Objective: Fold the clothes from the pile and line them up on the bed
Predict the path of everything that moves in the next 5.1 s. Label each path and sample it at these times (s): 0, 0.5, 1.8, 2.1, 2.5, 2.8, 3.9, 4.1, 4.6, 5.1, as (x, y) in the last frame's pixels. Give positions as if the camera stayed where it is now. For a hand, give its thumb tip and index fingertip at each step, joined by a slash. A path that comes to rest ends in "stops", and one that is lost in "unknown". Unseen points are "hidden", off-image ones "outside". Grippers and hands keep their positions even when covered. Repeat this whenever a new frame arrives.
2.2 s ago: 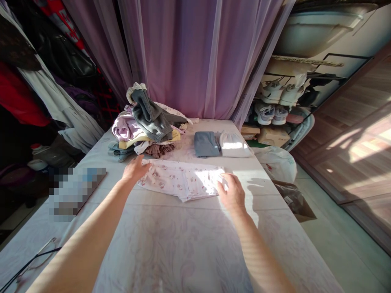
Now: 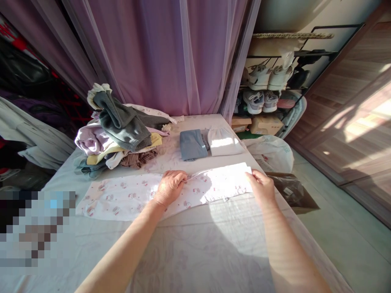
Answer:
white patterned pants: (168, 194) (168, 193) (161, 196) stops
left hand: (180, 181)/(186, 182) (184, 180)/(185, 177) (188, 187)/(191, 184) (188, 188)/(193, 183) (189, 187)/(194, 184) (190, 188)/(193, 184) (188, 188)/(193, 182) (189, 188)/(195, 177) stops
right hand: (244, 173)/(244, 177) (249, 175)/(251, 180) (209, 184)/(210, 190) (214, 172)/(213, 169) (206, 173)/(208, 173) (203, 175)/(207, 175) (207, 170)/(210, 173) (216, 174)/(217, 175) (236, 162)/(238, 167) (201, 176)/(198, 179)

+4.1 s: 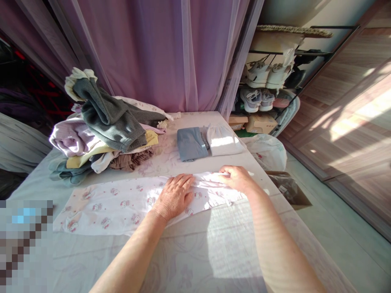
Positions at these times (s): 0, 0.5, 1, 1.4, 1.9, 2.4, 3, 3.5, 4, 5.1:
right hand: (218, 176)/(219, 176) (239, 162)/(240, 167) (202, 178)/(199, 181) (224, 178)/(217, 178) (249, 170)/(247, 174) (245, 170)/(245, 175) (244, 180)/(248, 186) (249, 182)/(250, 177) (241, 183)/(243, 183) (241, 177)/(247, 184)

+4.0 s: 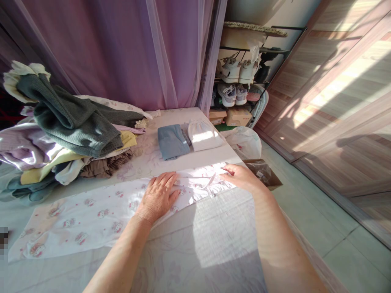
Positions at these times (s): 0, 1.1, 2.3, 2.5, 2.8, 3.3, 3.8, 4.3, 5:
white patterned pants: (137, 207) (140, 203) (149, 203) (147, 203) (134, 210) (108, 225) (127, 205) (125, 208) (124, 209)
left hand: (176, 190)/(179, 176) (180, 190)/(180, 176) (194, 196)/(188, 179) (185, 190)/(183, 178) (182, 189)/(182, 175) (126, 182)/(148, 179) (132, 203)/(124, 187) (126, 212)/(120, 191) (128, 208)/(119, 191)
right hand: (221, 175)/(223, 175) (221, 170)/(227, 175) (224, 164)/(224, 169) (221, 162)/(218, 165) (192, 166)/(193, 167) (146, 188)/(149, 188) (192, 184)/(190, 183) (188, 202)/(184, 201) (167, 197)/(165, 180)

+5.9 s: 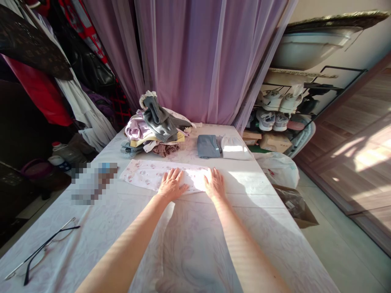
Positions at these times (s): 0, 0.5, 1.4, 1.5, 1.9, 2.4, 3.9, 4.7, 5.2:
white patterned pants: (167, 177) (168, 176) (167, 176) (167, 175) (166, 175) (168, 177) (176, 176) (182, 180) (181, 179)
right hand: (205, 176)/(208, 169) (210, 169)/(205, 166) (200, 176)/(199, 168) (206, 174)/(204, 167) (208, 184)/(210, 185) (205, 183)/(203, 182) (225, 183)/(223, 181) (196, 185)/(200, 173) (185, 177)/(185, 168)

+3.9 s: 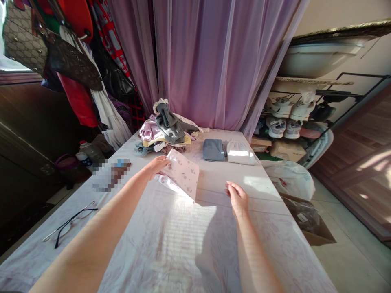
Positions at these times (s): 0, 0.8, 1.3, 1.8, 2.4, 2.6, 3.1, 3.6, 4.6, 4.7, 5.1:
white patterned pants: (181, 174) (186, 179) (186, 178) (188, 181) (186, 178) (186, 178) (188, 176) (188, 191) stops
left hand: (172, 163)/(172, 164) (168, 170)/(168, 166) (183, 173)/(186, 167) (181, 173)/(183, 167) (168, 186)/(172, 177) (172, 192)/(174, 176) (171, 166)/(170, 160) (181, 177)/(184, 171) (170, 176)/(168, 171) (170, 177)/(168, 173) (171, 179)/(169, 177)
right hand: (227, 184)/(225, 183) (200, 184)/(204, 174) (189, 176)/(190, 168) (195, 181)/(197, 173) (206, 201)/(197, 195) (201, 189)/(194, 187) (208, 160)/(207, 164) (196, 180)/(194, 173) (210, 188)/(211, 185) stops

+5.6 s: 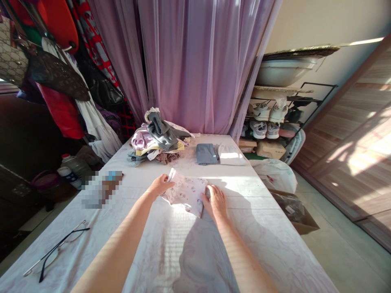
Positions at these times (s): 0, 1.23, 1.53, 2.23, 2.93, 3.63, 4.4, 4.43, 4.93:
white patterned pants: (185, 194) (203, 198) (201, 195) (202, 193) (232, 138) (231, 150) (234, 150) stops
left hand: (173, 184)/(170, 182) (188, 181)/(184, 176) (187, 177)/(183, 173) (194, 199)/(189, 186) (221, 144)/(219, 137) (226, 158)/(224, 152) unknown
right hand: (204, 193)/(206, 187) (223, 193)/(222, 184) unknown

